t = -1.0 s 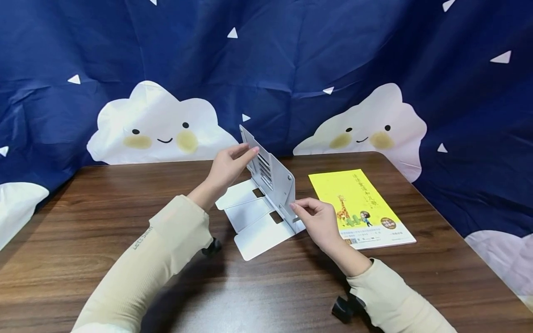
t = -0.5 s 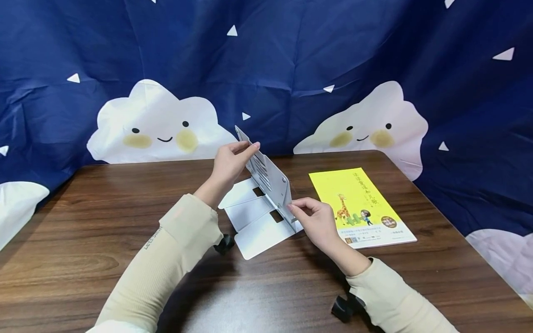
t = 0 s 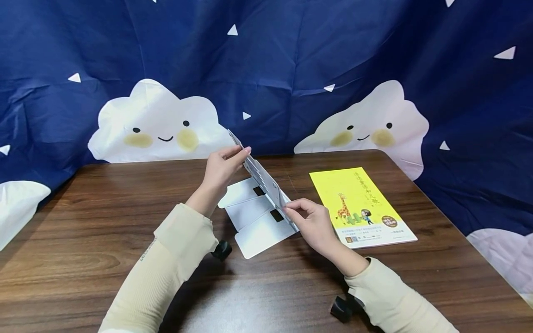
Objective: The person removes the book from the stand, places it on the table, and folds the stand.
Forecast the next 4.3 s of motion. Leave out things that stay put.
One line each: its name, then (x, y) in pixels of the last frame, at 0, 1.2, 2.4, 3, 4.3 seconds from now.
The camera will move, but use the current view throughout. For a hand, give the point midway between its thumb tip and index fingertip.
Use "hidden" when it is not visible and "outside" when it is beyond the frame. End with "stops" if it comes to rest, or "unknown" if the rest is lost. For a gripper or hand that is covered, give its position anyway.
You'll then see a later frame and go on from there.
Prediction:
white folding book stand: (261, 198) (252, 204) (245, 208) (244, 213) (244, 219)
left hand: (252, 149) (231, 166) (213, 192) (211, 203) (208, 222)
right hand: (290, 209) (276, 220) (266, 236) (264, 241) (262, 251)

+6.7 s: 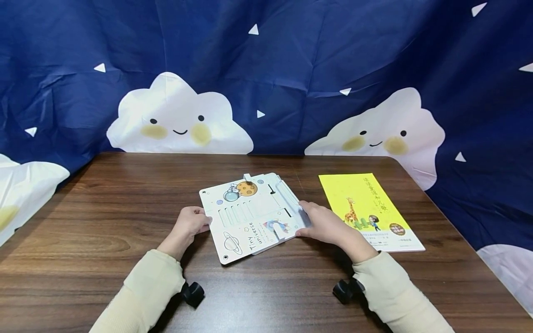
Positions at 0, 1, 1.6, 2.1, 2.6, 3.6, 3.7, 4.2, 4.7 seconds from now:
white folding book stand: (252, 216) (257, 210) (257, 207) stops
left hand: (215, 219) (221, 204) (223, 198) stops
right hand: (304, 217) (302, 222) (301, 225) (300, 226) (298, 224) (295, 224) (295, 224) (295, 224) (276, 225)

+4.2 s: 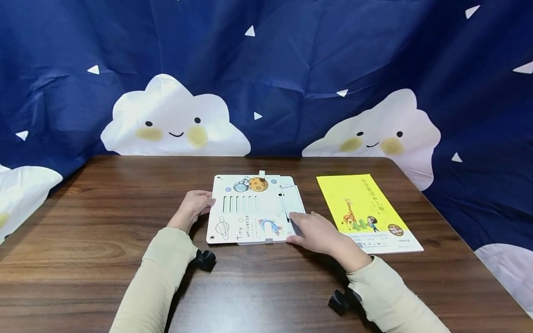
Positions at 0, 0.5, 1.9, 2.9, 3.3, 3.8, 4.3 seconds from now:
right hand: (293, 226) (275, 227) (271, 230) (270, 175) (268, 175) (266, 177) unknown

